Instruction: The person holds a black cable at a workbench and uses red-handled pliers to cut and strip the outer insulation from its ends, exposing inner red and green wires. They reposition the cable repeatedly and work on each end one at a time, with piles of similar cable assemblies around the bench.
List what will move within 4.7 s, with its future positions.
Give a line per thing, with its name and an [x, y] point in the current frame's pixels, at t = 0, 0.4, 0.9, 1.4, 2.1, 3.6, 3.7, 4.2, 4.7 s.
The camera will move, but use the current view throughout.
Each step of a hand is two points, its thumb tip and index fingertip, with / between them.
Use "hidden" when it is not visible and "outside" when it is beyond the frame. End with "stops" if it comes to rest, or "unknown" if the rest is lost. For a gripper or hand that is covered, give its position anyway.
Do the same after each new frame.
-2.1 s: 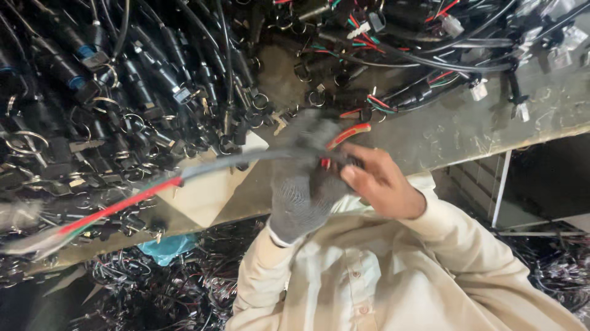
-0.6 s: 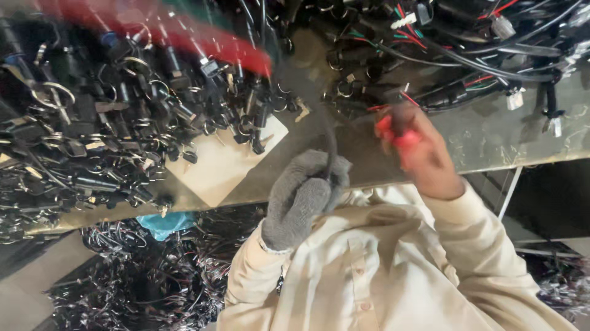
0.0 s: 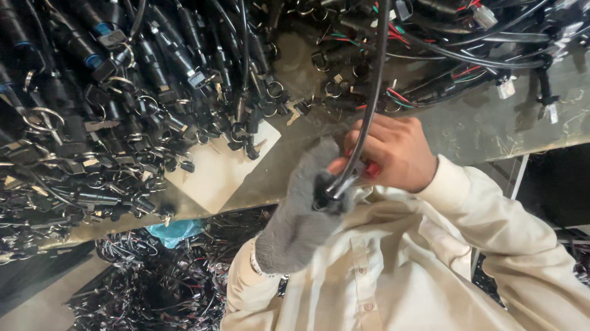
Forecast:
red-handled pliers: [360, 170] [353, 169] [350, 169] [359, 171] [349, 144] stops
black cable with key switch: [367, 124] [354, 117] [362, 122] [369, 137] hidden hidden hidden hidden hidden
black cable with key switch: hidden hidden hidden hidden hidden [334, 190] [355, 192] [313, 241] [310, 169]
left hand: [343, 220]/[343, 171] [335, 190]/[304, 148] [327, 177]/[298, 148] [343, 214]/[338, 160] [258, 118]/[183, 75] [298, 253]/[312, 226] [334, 246]/[346, 221] [349, 164]/[359, 138] [343, 206]/[367, 200]
right hand: [333, 167]/[355, 147] [345, 178]/[347, 144] [345, 179]/[354, 161] [347, 176]/[350, 153] [362, 118]/[387, 86] [370, 147]/[399, 118] [389, 191]/[378, 144] [355, 250]/[341, 226] [402, 232]/[391, 174]

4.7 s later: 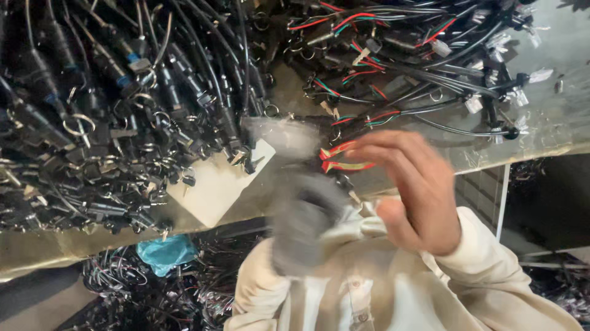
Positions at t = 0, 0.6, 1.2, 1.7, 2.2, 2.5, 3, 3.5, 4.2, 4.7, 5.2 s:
red-handled pliers: [332, 160] [332, 160] [332, 160] [332, 160] [332, 160] [332, 160] [332, 160] [326, 150] [337, 177] [338, 182] [341, 184]
black cable with key switch: [300, 175] [378, 178] [268, 181] [306, 132] [303, 153] [295, 213] [311, 135] [308, 128] [351, 155] [341, 155] [351, 148]
left hand: [327, 204]/[349, 202] [342, 203]/[357, 195] [332, 192]/[317, 170] [338, 187]/[312, 146] [351, 210]/[351, 180] [350, 251]/[359, 224] [339, 197]/[342, 167] [308, 189]/[305, 163] [323, 219]/[326, 186] [324, 206]/[317, 175] [312, 194]/[304, 173]
right hand: [375, 220]/[367, 177] [506, 100]/[469, 71] [347, 186]/[338, 160] [349, 183]/[339, 163] [351, 201]/[331, 195] [364, 242]/[330, 231] [351, 198]/[357, 171] [338, 172]/[350, 147] [326, 178]/[352, 166] [350, 188]/[349, 169] [341, 197]/[349, 181]

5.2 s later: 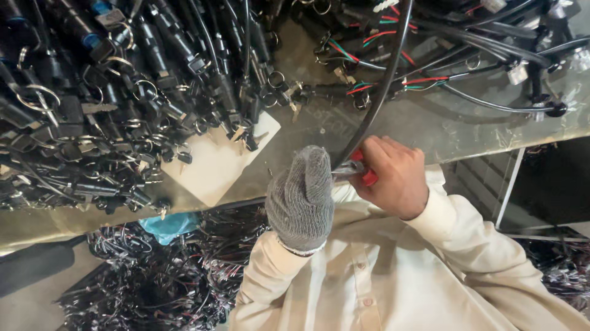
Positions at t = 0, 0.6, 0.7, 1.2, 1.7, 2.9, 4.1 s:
red-handled pliers: [360, 167] [362, 168] [358, 171] [350, 137] [362, 130] stops
black cable with key switch: [367, 121] [396, 154] [392, 156] [181, 102] hidden hidden hidden
black cable with key switch: [378, 85] [378, 85] [378, 85] [378, 85] [391, 90] [287, 186] [270, 150]
left hand: [320, 172]/[313, 150] [348, 210]/[349, 157] [349, 209]/[341, 156] [229, 119]/[126, 86] [365, 116]/[354, 94] [325, 187]/[330, 144] [336, 161]/[329, 142]
right hand: [351, 174]/[362, 158] [330, 171]/[349, 153] [340, 172]/[350, 152] [332, 169]/[341, 120] [428, 78]/[438, 58] [329, 205]/[330, 179] [352, 178]/[348, 147]

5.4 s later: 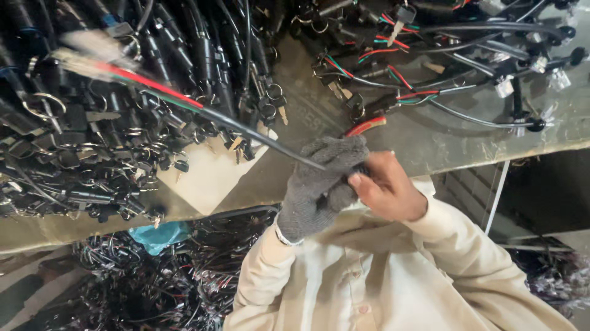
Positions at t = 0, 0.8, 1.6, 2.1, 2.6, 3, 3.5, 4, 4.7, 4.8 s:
red-handled pliers: [355, 134] [355, 134] [357, 173] [353, 169] [355, 181] [350, 180] [356, 178] [338, 158] [343, 151] [344, 150]
black cable with key switch: [286, 152] [294, 118] [365, 137] [337, 132] [366, 136] [358, 128] [382, 159] [248, 114] hidden hidden
black cable with key switch: [439, 91] [439, 91] [439, 91] [439, 91] [439, 91] [439, 91] [439, 91] [439, 91] [442, 127] [442, 110]
left hand: [358, 186]/[358, 148] [328, 167]/[331, 139] [333, 205]/[330, 168] [326, 196]/[315, 158] [324, 189]/[311, 160] [309, 180]/[301, 156] [341, 220]/[341, 167] [278, 159]/[231, 122] [433, 156]/[433, 103] [430, 145]/[422, 108]
right hand: [350, 174]/[339, 171] [338, 189]/[346, 145] [338, 174]/[344, 155] [353, 179]/[351, 152] [349, 176]/[359, 164] [338, 193]/[348, 171] [316, 180]/[344, 166] [326, 178]/[335, 140] [455, 122]/[445, 118] [458, 108]/[465, 86]

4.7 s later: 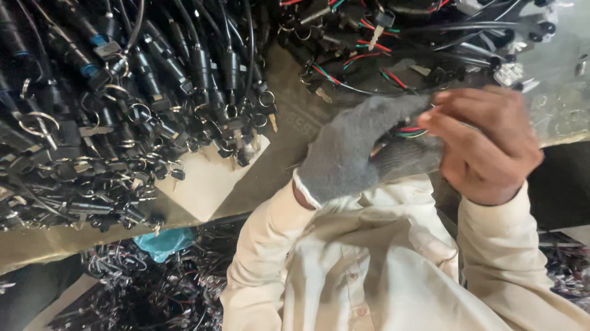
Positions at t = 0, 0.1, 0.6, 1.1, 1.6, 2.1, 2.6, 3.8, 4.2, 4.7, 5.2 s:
black cable with key switch: [426, 127] [425, 109] [395, 142] [309, 194] [404, 231] [403, 181] [289, 177] [275, 166] [277, 164] [291, 154] [258, 115]
left hand: [419, 155]/[415, 104] [413, 145]/[405, 109] [374, 200]/[360, 172] [250, 207]/[289, 164] [409, 237]/[420, 223] [357, 213]/[370, 203] [334, 173]/[329, 157] [330, 169]/[318, 145] [340, 193]/[343, 171] [334, 195]/[336, 188] [284, 174]/[289, 159]
right hand: [440, 121]/[428, 118] [443, 106]/[445, 86] [398, 178]/[352, 169] [339, 213]/[342, 198] [414, 263]/[380, 238] [536, 100]/[453, 116] [364, 176]/[350, 148] [344, 172]/[334, 147] [340, 184]/[332, 185] [334, 203]/[325, 201] [337, 187]/[337, 138]

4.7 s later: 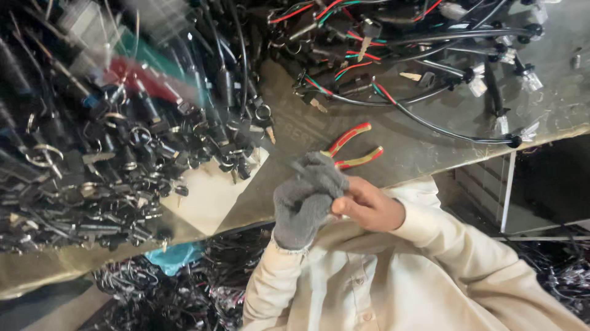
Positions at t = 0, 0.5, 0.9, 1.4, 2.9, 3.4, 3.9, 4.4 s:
red-handled pliers: [339, 155] [331, 158] [360, 172] [346, 180] [341, 182] [337, 147] stops
black cable with key switch: [290, 164] [254, 128] [345, 137] [342, 140] [351, 145] [148, 117] hidden hidden
black cable with key switch: [419, 122] [419, 122] [419, 122] [419, 122] [419, 122] [419, 122] [413, 93] hidden
left hand: [334, 202]/[336, 195] [283, 184]/[288, 169] [324, 211]/[328, 183] [334, 225]/[321, 177] [323, 219]/[300, 177] [209, 153]/[121, 126] [316, 148]/[294, 113] [326, 164]/[318, 138]
right hand: [336, 209]/[328, 208] [338, 193]/[335, 144] [347, 191]/[339, 177] [330, 187]/[340, 160] [334, 188]/[336, 169] [330, 139]/[344, 104] [419, 88]/[420, 78] [524, 59]/[535, 41]

